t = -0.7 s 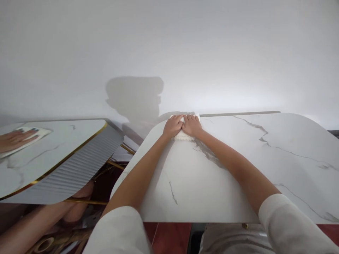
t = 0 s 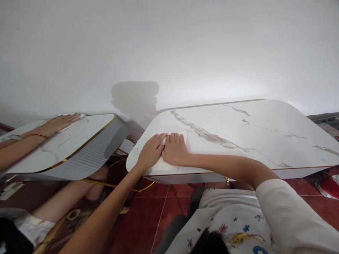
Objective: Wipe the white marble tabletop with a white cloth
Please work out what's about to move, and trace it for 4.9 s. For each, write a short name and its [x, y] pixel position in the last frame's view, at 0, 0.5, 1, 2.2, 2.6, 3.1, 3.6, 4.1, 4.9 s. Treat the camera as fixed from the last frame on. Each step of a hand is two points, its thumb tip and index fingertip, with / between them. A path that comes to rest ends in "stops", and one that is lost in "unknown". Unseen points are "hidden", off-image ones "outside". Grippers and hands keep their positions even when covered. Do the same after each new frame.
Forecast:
white cloth: [166, 152] [172, 158] [188, 136] [187, 114] [186, 122] [179, 147] [178, 160] [193, 144] [194, 114]
left hand: [163, 144]/[169, 135] [170, 149]/[175, 139] [184, 130]/[188, 122] [186, 108]/[188, 104] [184, 116]/[187, 111] [176, 139]/[180, 131] [175, 151]/[177, 141] [190, 136]/[192, 129] [192, 108]/[194, 104]
right hand: [163, 147]/[168, 134] [171, 153]/[174, 140] [187, 132]/[186, 124] [188, 109]/[188, 106] [186, 117]/[187, 112] [178, 142]/[179, 133] [177, 155]/[178, 142] [192, 139]/[190, 131] [194, 109]/[193, 105]

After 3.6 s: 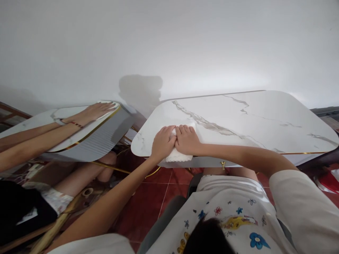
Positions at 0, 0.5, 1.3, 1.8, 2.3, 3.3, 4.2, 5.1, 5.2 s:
white cloth: [177, 144] [192, 131] [195, 104] [195, 103] [194, 112] [201, 141] [202, 103] [201, 116] [201, 121]
left hand: [175, 136]/[177, 128] [189, 123]/[191, 117] [193, 98]/[195, 94] [193, 95]/[195, 94] [191, 106]/[192, 102] [196, 132]/[197, 124] [200, 97]/[202, 93] [198, 109]/[200, 105] [197, 112]/[199, 108]
right hand: [176, 139]/[177, 128] [191, 126]/[189, 119] [194, 99]/[194, 95] [194, 97]/[194, 94] [193, 108]/[192, 102] [199, 134]/[196, 125] [201, 98]/[201, 94] [201, 111]/[200, 105] [200, 115]/[199, 109]

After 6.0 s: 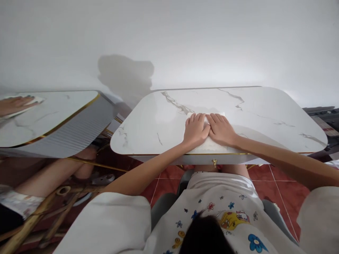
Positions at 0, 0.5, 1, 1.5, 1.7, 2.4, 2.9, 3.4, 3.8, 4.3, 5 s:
white cloth: [209, 133] [207, 110] [208, 96] [208, 95] [209, 99] [209, 134] [224, 137] [222, 105] [221, 95] [220, 96] [224, 128]
left hand: [206, 124]/[208, 115] [206, 102]/[209, 97] [207, 88]/[209, 84] [207, 88]/[208, 84] [207, 92]/[208, 87] [206, 124]/[207, 118] [225, 126]/[226, 119] [221, 96]/[220, 94] [220, 86]/[221, 85] [220, 88]/[220, 85] [223, 118]/[222, 110]
right hand: [208, 126]/[203, 116] [207, 104]/[205, 98] [207, 89]/[206, 85] [208, 89]/[207, 85] [209, 93]/[207, 87] [209, 128]/[205, 117] [226, 129]/[222, 118] [221, 99]/[217, 92] [219, 88]/[217, 84] [220, 90]/[219, 84] [223, 121]/[220, 111]

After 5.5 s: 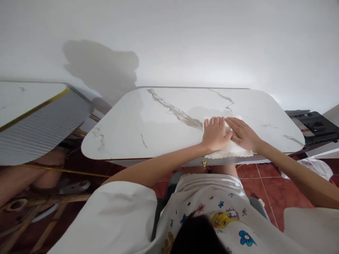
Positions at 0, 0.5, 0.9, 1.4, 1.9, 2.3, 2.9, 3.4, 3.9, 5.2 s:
white cloth: [228, 139] [234, 124] [228, 104] [223, 95] [227, 106] [231, 129] [255, 137] [245, 122] [231, 99] [240, 131]
left hand: [229, 129]/[226, 119] [235, 114]/[232, 110] [228, 95]/[226, 93] [225, 87]/[224, 85] [228, 98]/[226, 94] [232, 120]/[230, 111] [258, 126]/[252, 118] [245, 111]/[246, 107] [232, 91]/[234, 88] [242, 122]/[241, 113]
right hand: [228, 133]/[223, 120] [232, 117]/[228, 108] [225, 97]/[222, 91] [223, 87]/[220, 84] [226, 100]/[223, 94] [231, 124]/[225, 112] [257, 131]/[248, 117] [248, 112]/[241, 106] [233, 90]/[230, 87] [245, 124]/[238, 114]

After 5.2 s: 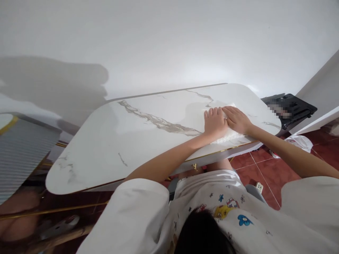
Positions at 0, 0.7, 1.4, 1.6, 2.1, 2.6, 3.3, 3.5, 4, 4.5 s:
white cloth: [223, 126] [249, 123] [222, 94] [220, 91] [220, 93] [232, 112] [249, 124] [253, 120] [240, 101] [228, 90]
left hand: [222, 117]/[221, 109] [248, 111]/[245, 106] [222, 87]/[222, 84] [219, 84]/[221, 80] [222, 85]/[222, 81] [235, 104]/[232, 99] [249, 115]/[245, 108] [257, 111]/[252, 105] [241, 93]/[238, 90] [230, 83]/[229, 81]
right hand: [226, 118]/[218, 110] [248, 113]/[241, 105] [224, 88]/[220, 83] [220, 83]/[218, 80] [223, 86]/[220, 82] [236, 105]/[229, 99] [250, 117]/[241, 108] [257, 113]/[249, 105] [242, 94]/[236, 90] [231, 85]/[226, 81]

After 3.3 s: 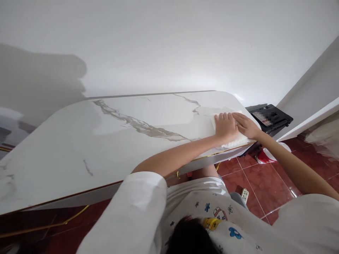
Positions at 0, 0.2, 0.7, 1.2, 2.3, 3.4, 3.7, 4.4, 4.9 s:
white cloth: [234, 132] [238, 128] [226, 109] [216, 98] [244, 120] [109, 163] [42, 173] [88, 114] [90, 112]
left hand: [234, 123]/[230, 116] [241, 120]/[237, 114] [228, 102]/[225, 99] [218, 92]/[217, 90] [247, 112]/[243, 107] [105, 153]/[115, 136] [17, 161]/[38, 141] [77, 108]/[87, 98] [81, 106]/[88, 97]
right hand: [235, 125]/[227, 116] [241, 121]/[234, 113] [228, 103]/[224, 98] [219, 93]/[215, 89] [247, 113]/[241, 107] [103, 157]/[111, 139] [20, 166]/[39, 146] [77, 107]/[88, 100] [83, 106]/[91, 98]

